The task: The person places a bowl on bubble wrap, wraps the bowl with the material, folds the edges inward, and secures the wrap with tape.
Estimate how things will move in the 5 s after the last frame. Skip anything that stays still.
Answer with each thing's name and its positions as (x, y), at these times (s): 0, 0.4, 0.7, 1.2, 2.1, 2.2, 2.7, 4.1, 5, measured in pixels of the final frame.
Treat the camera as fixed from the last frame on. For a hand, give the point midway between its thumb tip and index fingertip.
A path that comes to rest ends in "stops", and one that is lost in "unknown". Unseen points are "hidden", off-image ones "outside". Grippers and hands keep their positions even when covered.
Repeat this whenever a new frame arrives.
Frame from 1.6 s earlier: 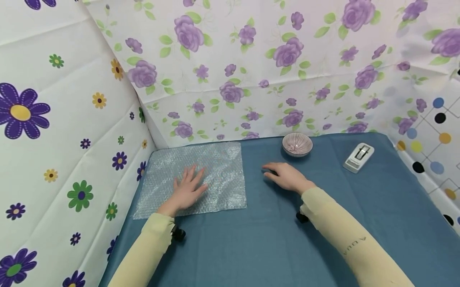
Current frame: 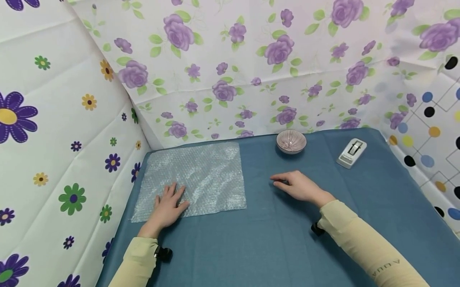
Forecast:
clear bubble wrap sheet: (192, 179) (197, 181) (201, 184) (218, 188) (235, 191) (237, 192) (241, 198) (253, 202) (254, 202)
left hand: (185, 192) (190, 195) (195, 197) (211, 203) (220, 200) (220, 198) (220, 193) (223, 199) (223, 198)
right hand: (268, 180) (264, 179) (253, 178) (238, 187) (254, 194) (256, 196) unknown

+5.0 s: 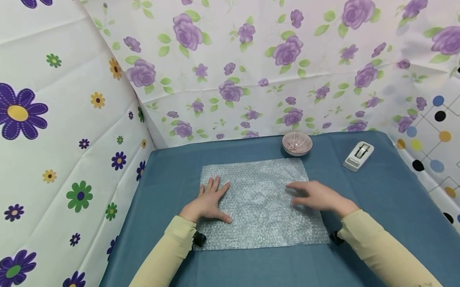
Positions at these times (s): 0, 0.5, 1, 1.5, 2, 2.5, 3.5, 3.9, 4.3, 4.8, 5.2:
small pink striped bowl: (297, 144) (297, 144) (297, 144) (297, 144) (297, 144) (297, 144) (298, 143) (293, 145) (285, 152) (279, 159) (274, 164)
right hand: (284, 192) (309, 146) (300, 146) (298, 148) (296, 151) (296, 151) (296, 151) (293, 152) (287, 158) (282, 165) (278, 169)

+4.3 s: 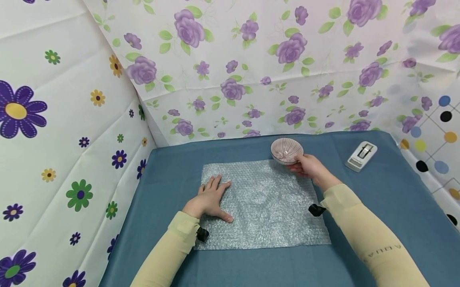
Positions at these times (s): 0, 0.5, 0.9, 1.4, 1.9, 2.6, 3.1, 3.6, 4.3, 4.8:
small pink striped bowl: (287, 151) (281, 159) (276, 163) (272, 172) (264, 181) (260, 187) stops
right hand: (289, 158) (283, 164) (280, 168) (277, 176) (269, 184) (266, 189) (267, 189) (266, 189) (269, 184) (271, 184)

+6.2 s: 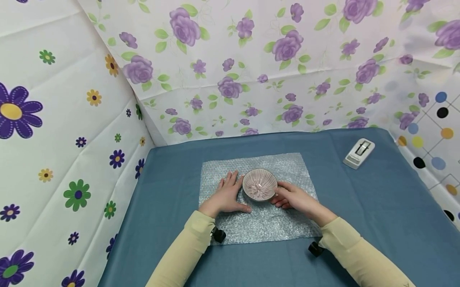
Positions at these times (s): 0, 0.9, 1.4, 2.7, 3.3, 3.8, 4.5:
right hand: (271, 183) (284, 202) (312, 212) (311, 213) (312, 210) (311, 209) (308, 205)

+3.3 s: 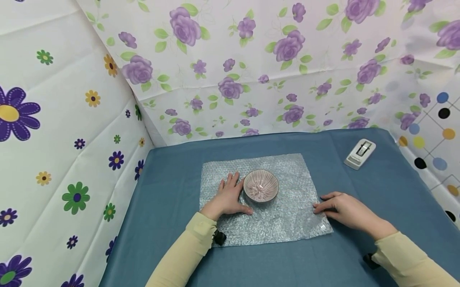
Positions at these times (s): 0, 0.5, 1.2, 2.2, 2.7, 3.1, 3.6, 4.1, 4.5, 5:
right hand: (313, 211) (313, 210) (309, 206) (307, 200) (304, 196) (303, 188) (299, 188) (291, 185) (282, 184) (273, 179)

